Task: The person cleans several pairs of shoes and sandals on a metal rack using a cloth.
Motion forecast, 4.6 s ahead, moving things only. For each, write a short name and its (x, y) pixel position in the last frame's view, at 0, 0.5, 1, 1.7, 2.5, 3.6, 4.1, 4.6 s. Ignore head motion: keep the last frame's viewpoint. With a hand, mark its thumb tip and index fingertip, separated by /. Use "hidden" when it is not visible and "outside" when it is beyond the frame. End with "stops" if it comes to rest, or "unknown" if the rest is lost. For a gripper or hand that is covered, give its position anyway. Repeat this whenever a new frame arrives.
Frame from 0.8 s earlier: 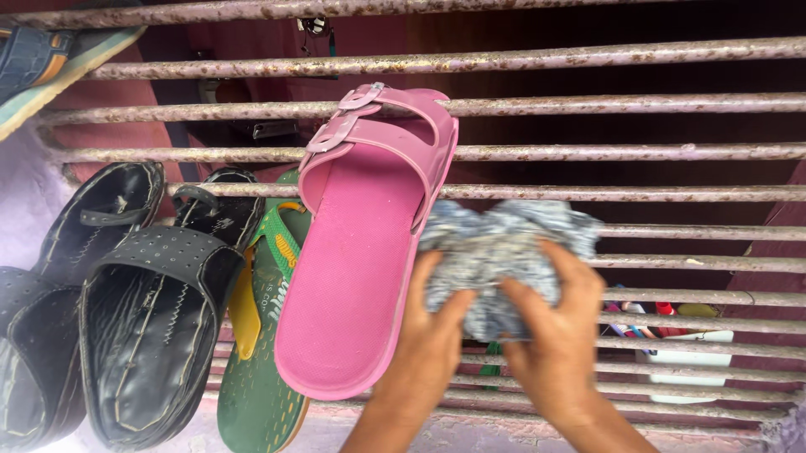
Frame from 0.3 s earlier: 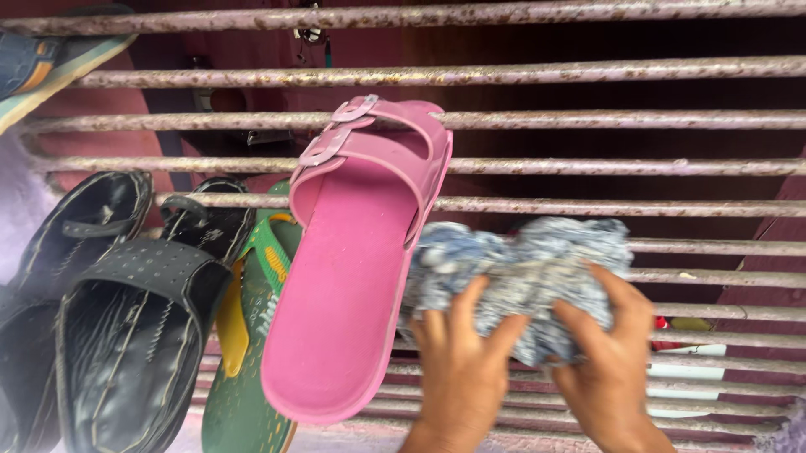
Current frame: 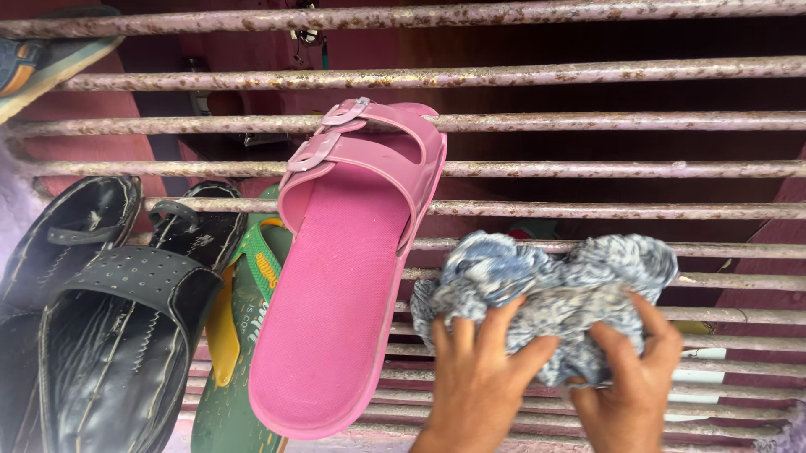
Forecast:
blue-grey patterned cloth: (550, 299) (467, 312) (522, 300) (449, 317) (478, 315) (453, 369) (460, 362) (492, 351)
left hand: (527, 357)/(551, 342) (422, 388)/(436, 356) (520, 350)/(537, 337) (397, 380)/(405, 357) (429, 371)/(442, 354) (440, 434)/(428, 401) (436, 413)/(426, 387) (476, 410)/(468, 387)
right hand: (578, 368)/(590, 327) (477, 386)/(465, 342) (551, 370)/(573, 323) (462, 383)/(433, 348) (489, 379)/(476, 342) (469, 423)/(453, 387) (471, 419)/(461, 386) (511, 416)/(504, 378)

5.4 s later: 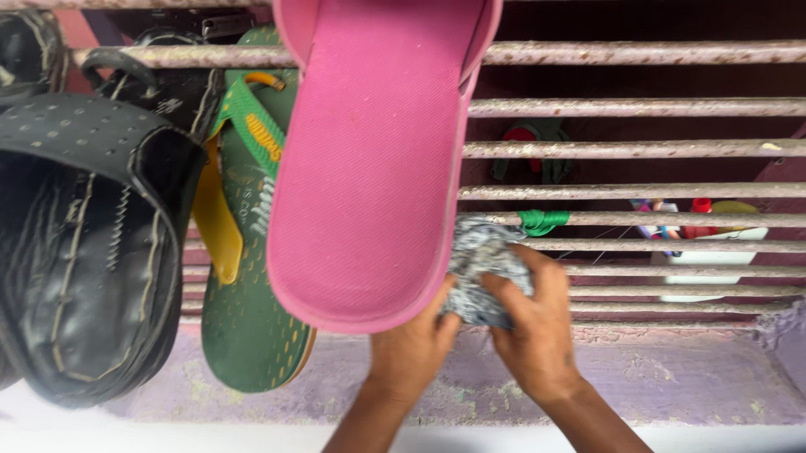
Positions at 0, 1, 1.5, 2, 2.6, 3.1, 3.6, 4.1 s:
blue-grey patterned cloth: (482, 268) (550, 266) (659, 267) (754, 266) (739, 276) (642, 292) (588, 258) (711, 192)
left hand: (450, 313)/(442, 286) (555, 324)/(568, 292) (675, 320)/(697, 292) (787, 312)/outside (768, 322)/(771, 323) (656, 324)/(656, 312) (582, 310)/(594, 298) (721, 220)/(766, 188)
right hand: (494, 312)/(482, 280) (600, 322)/(599, 279) (712, 317)/(727, 283) (794, 299)/outside (755, 326)/(799, 313) (635, 355)/(674, 325) (611, 330)/(636, 284) (763, 245)/outside

